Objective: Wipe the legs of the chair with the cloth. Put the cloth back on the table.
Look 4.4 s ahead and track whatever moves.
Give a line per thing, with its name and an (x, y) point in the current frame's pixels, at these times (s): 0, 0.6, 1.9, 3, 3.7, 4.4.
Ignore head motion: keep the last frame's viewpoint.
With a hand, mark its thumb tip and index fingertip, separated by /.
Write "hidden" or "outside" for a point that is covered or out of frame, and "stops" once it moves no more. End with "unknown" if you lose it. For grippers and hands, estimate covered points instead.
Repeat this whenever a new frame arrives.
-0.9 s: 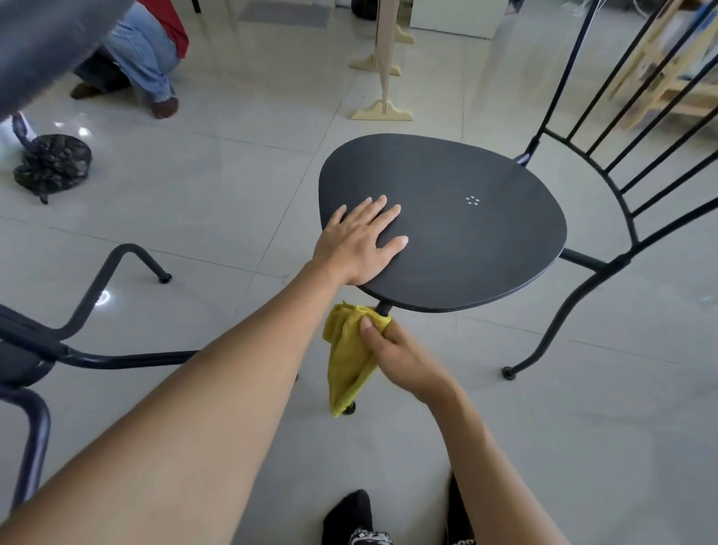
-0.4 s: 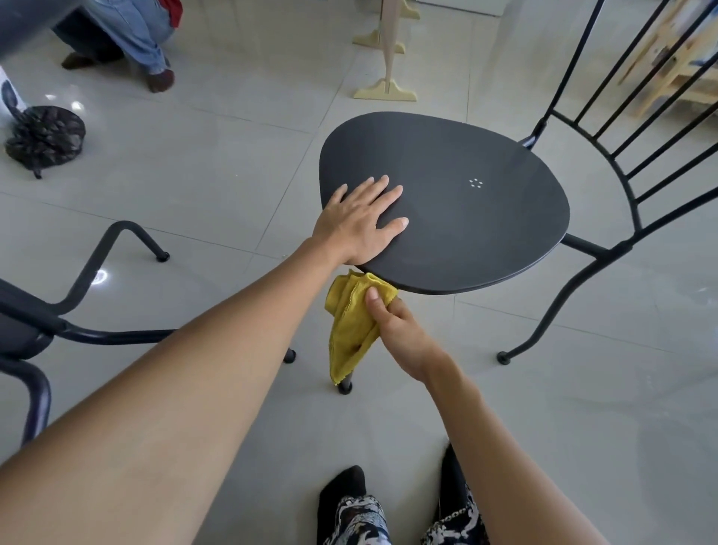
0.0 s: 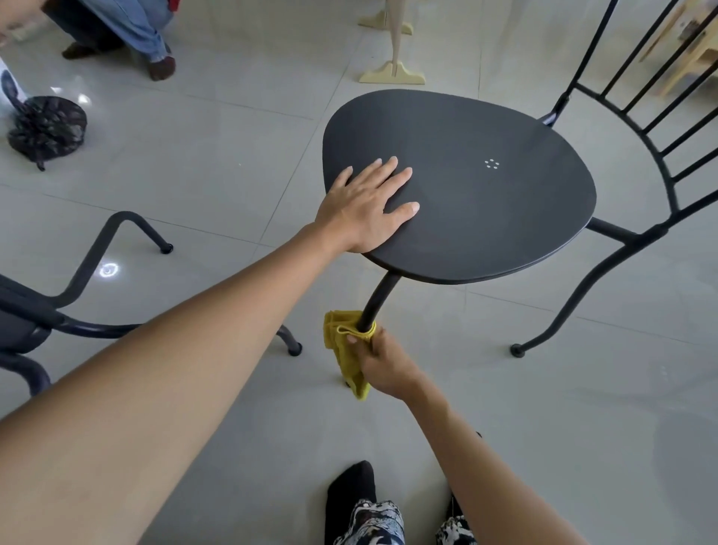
yellow cloth: (347, 351) (346, 384) (461, 325) hidden hidden hidden
left hand: (413, 201)/(407, 166) (414, 203)/(410, 168) (443, 276)/(425, 254) unknown
right hand: (345, 331)/(338, 334) (350, 374)/(350, 365) (470, 306)/(461, 296) unknown

